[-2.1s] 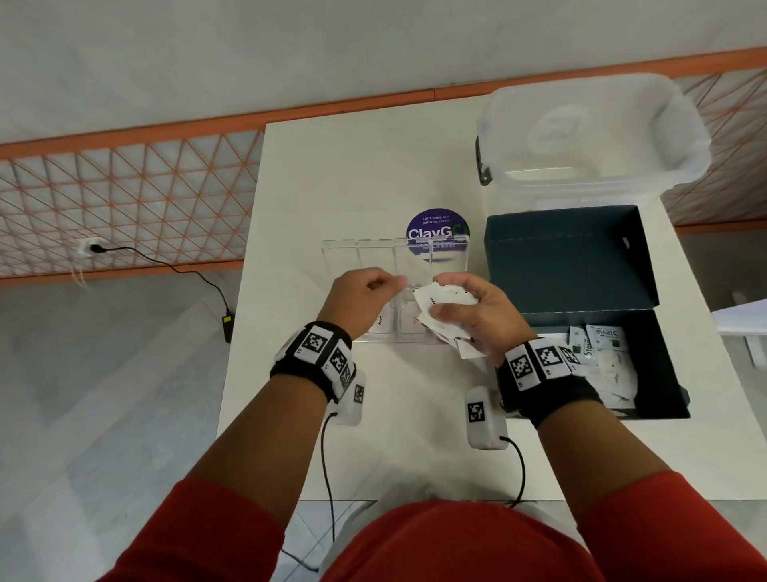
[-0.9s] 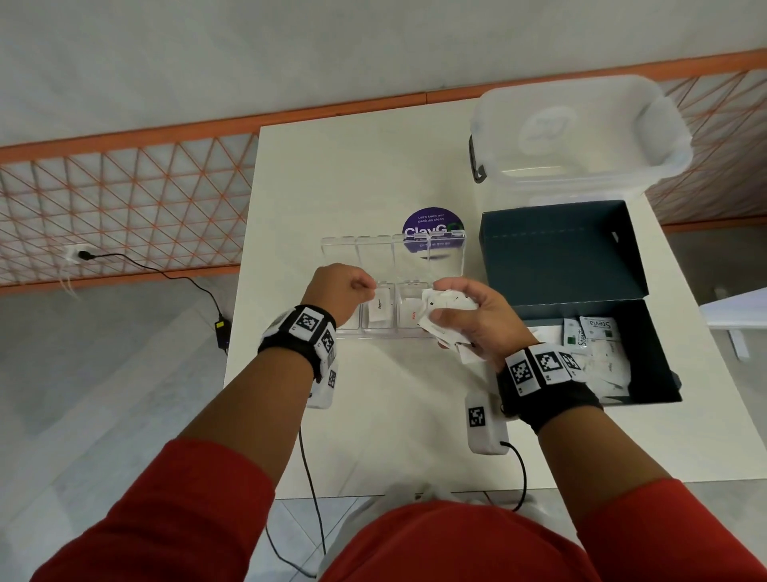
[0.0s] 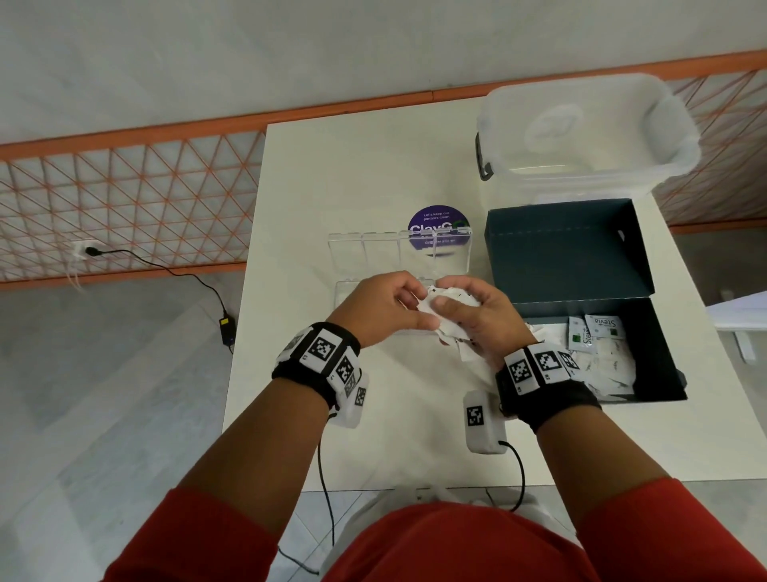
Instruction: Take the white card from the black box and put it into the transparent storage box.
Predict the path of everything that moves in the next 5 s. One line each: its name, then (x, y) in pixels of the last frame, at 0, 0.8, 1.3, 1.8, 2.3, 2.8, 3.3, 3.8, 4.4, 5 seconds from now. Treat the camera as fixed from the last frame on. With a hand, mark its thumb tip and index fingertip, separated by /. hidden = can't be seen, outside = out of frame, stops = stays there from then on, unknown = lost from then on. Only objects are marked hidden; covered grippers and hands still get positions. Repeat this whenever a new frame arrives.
bunch of white cards: (451, 313) (440, 326) (458, 315) (455, 307) (451, 311) (452, 318) (452, 317) (445, 320) (454, 311) (462, 309)
white card: hidden hidden (376, 297) (385, 305) (388, 301) (387, 309) (387, 309) (387, 309) (387, 309) hidden
white card: hidden hidden hidden hidden hidden hidden (422, 290) (413, 289) (387, 284) (385, 307)
left hand: (439, 321)/(427, 298) (429, 306)/(438, 289) (366, 277)/(382, 277) (379, 302)/(386, 301) (385, 307)/(375, 320) (373, 296)/(385, 296) (441, 311)/(437, 269) (411, 302)/(414, 276) (375, 272)/(382, 267) (385, 296)/(387, 295)
right hand: (433, 302)/(436, 288) (431, 320)/(430, 306) (443, 302)/(443, 291) (440, 293)/(438, 282) (436, 297)/(435, 286) (445, 291)/(435, 291) (433, 293)/(428, 286) (423, 301)/(425, 299) (437, 287)/(439, 269) (450, 284)/(452, 281)

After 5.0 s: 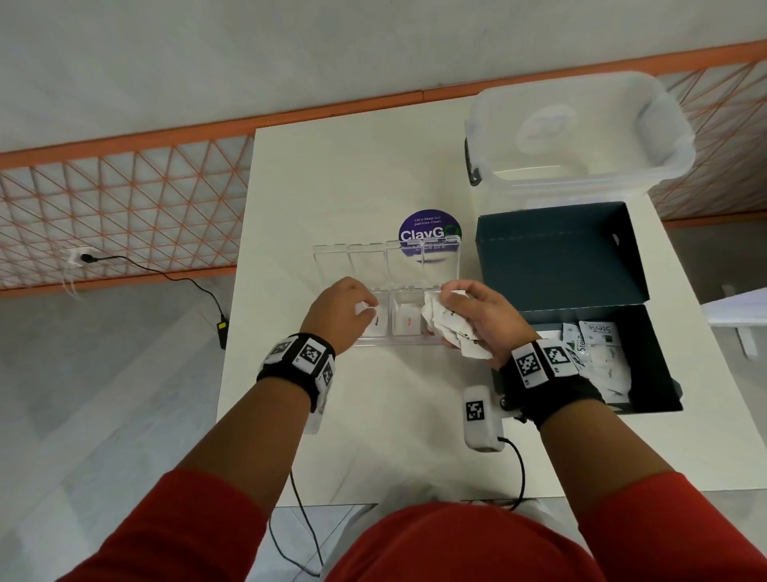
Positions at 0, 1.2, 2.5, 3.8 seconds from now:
bunch of white cards: (451, 322) (442, 324) (469, 311) (457, 320)
white card: hidden (424, 304) (374, 316) (374, 321)
left hand: (374, 307)/(376, 306) (442, 309)/(429, 290) (363, 303)/(370, 299) (371, 289)/(378, 285)
right hand: (438, 296)/(440, 293) (441, 293)/(436, 291) (464, 288)/(459, 285) (460, 312)/(446, 287)

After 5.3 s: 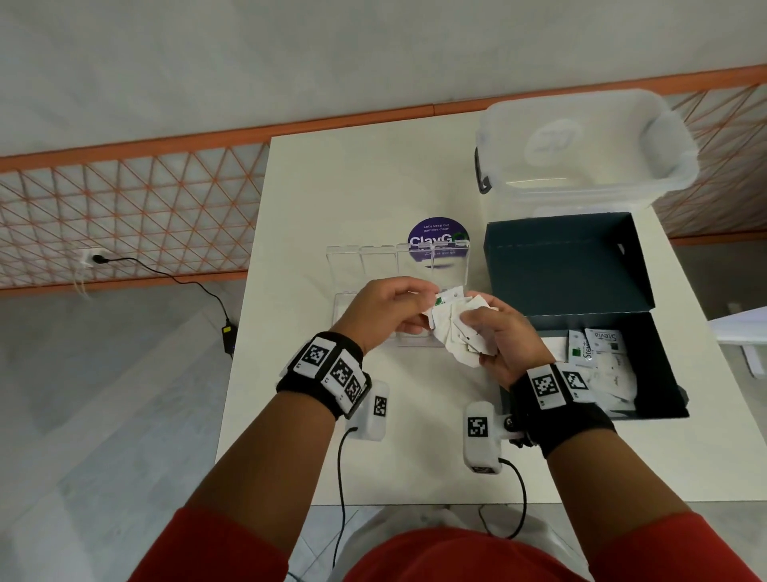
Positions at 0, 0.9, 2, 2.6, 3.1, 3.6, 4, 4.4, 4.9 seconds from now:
bunch of white cards: (463, 328) (501, 325) (502, 329) (502, 331) (481, 325) (470, 333) (457, 339) (453, 336) (452, 334)
white card with green logo: (447, 299) (426, 279) (457, 314) (459, 315) hidden hidden hidden hidden hidden
white card: hidden hidden hidden hidden (465, 306) (433, 301) (374, 302) (350, 300) (348, 317)
left hand: (432, 300)/(439, 291) (413, 284)/(428, 261) (462, 322)/(448, 314) (458, 320)/(451, 309) (456, 314)/(461, 298) (421, 301)/(429, 283) (369, 299)/(363, 272) (333, 314)/(332, 278) (328, 305)/(345, 299)
right hand: (461, 319)/(457, 299) (502, 315)/(500, 296) (502, 318)/(499, 300) (502, 320)/(500, 302) (485, 320)/(475, 296) (471, 321)/(469, 297) (457, 325)/(455, 302) (452, 321)/(449, 296) (451, 318)/(448, 293)

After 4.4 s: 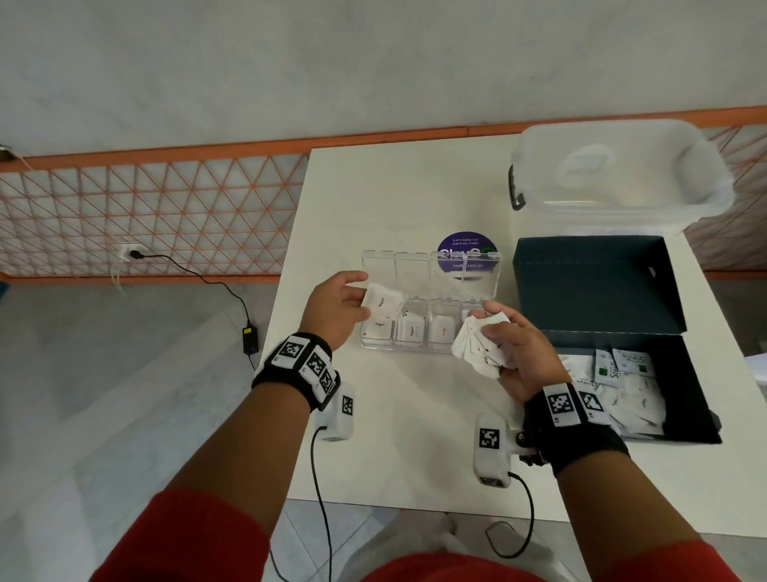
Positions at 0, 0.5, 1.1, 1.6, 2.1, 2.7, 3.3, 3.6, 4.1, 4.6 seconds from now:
bunch of white cards: (482, 343) (481, 341) (471, 336) (482, 330) (476, 338) (480, 340) (485, 343) (482, 338) (487, 319) (476, 334)
white card: (383, 301) (378, 319) (383, 324) hidden hidden hidden hidden hidden hidden hidden
white card: hidden hidden hidden (444, 295) (431, 281) (383, 304) (387, 316) (382, 317) (382, 317) hidden
white card: hidden hidden hidden hidden hidden hidden hidden hidden (459, 316) (452, 301)
left hand: (366, 314)/(368, 280) (360, 306)/(377, 301) (368, 323)/(381, 315) (434, 298)/(444, 288) (426, 294)/(416, 268) (372, 294)/(374, 286) (368, 319)/(380, 315) (369, 322)/(379, 312) (457, 325)/(458, 305) (431, 297)/(439, 275)
right hand: (482, 328)/(480, 304) (481, 326)/(479, 301) (475, 327)/(476, 302) (479, 322)/(478, 295) (469, 330)/(466, 302) (476, 329)/(474, 303) (480, 333)/(478, 307) (484, 334)/(476, 305) (487, 317)/(488, 286) (470, 334)/(462, 306)

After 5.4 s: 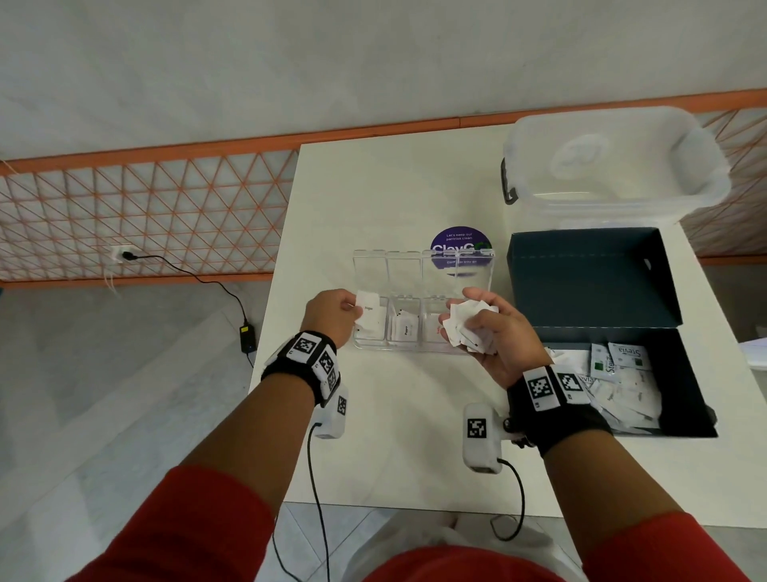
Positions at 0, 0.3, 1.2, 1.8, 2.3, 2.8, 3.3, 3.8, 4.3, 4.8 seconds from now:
bunch of white cards: (470, 326) (468, 325) (459, 319) (490, 316) (510, 317) (502, 321) (478, 329) (489, 335) (496, 340) (481, 324)
white card with red print: hidden hidden (431, 308) (422, 303) (439, 324) stops
white card: hidden hidden hidden (466, 297) (484, 297) (473, 300) (449, 303) (409, 305) (406, 325) hidden
left hand: (357, 306)/(356, 302) (365, 324)/(366, 302) (426, 307)/(431, 295) (412, 298)/(415, 285) (430, 315)/(440, 304) (434, 323)/(446, 321) (439, 291)/(441, 286) (395, 294)/(402, 289) (397, 310)/(404, 306) (442, 314)/(440, 310)
right hand: (464, 327)/(461, 297) (463, 326)/(460, 297) (453, 322)/(443, 294) (485, 317)/(480, 287) (503, 318)/(499, 289) (496, 323)/(491, 293) (472, 332)/(462, 305) (484, 338)/(473, 309) (489, 343)/(479, 315) (475, 329)/(468, 305)

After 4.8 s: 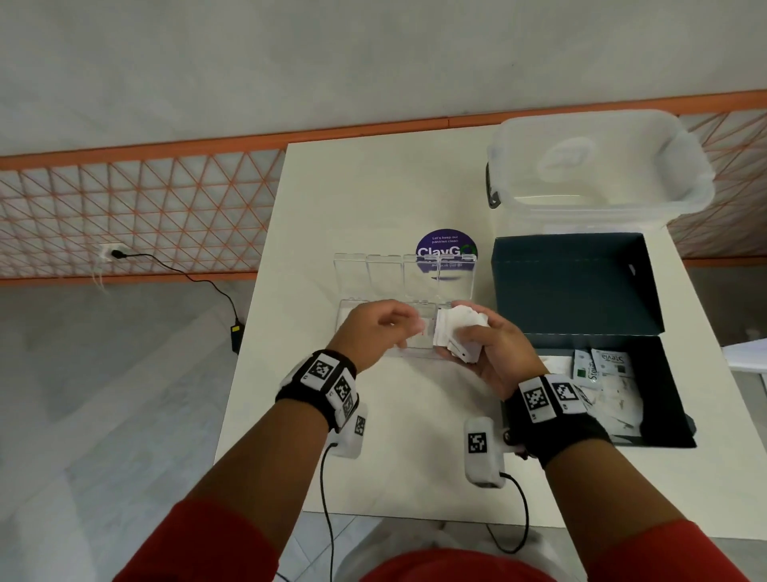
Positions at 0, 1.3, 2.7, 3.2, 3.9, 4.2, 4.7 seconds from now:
bunch of white cards: (460, 331) (450, 315) (461, 323) (470, 320) (467, 319) (461, 320) (428, 334)
white card with red print: hidden hidden (389, 308) (416, 320) (427, 328) hidden hidden
left hand: (420, 322)/(419, 317) (383, 312)/(388, 307) (368, 304)/(393, 293) (412, 315)/(408, 309) (423, 328)/(422, 333) (429, 300)/(437, 300) (389, 284)/(394, 271)
right hand: (455, 336)/(448, 312) (444, 316)/(443, 299) (456, 324)/(452, 309) (463, 320)/(461, 305) (463, 318)/(458, 303) (460, 318)/(457, 298) (415, 334)/(416, 323)

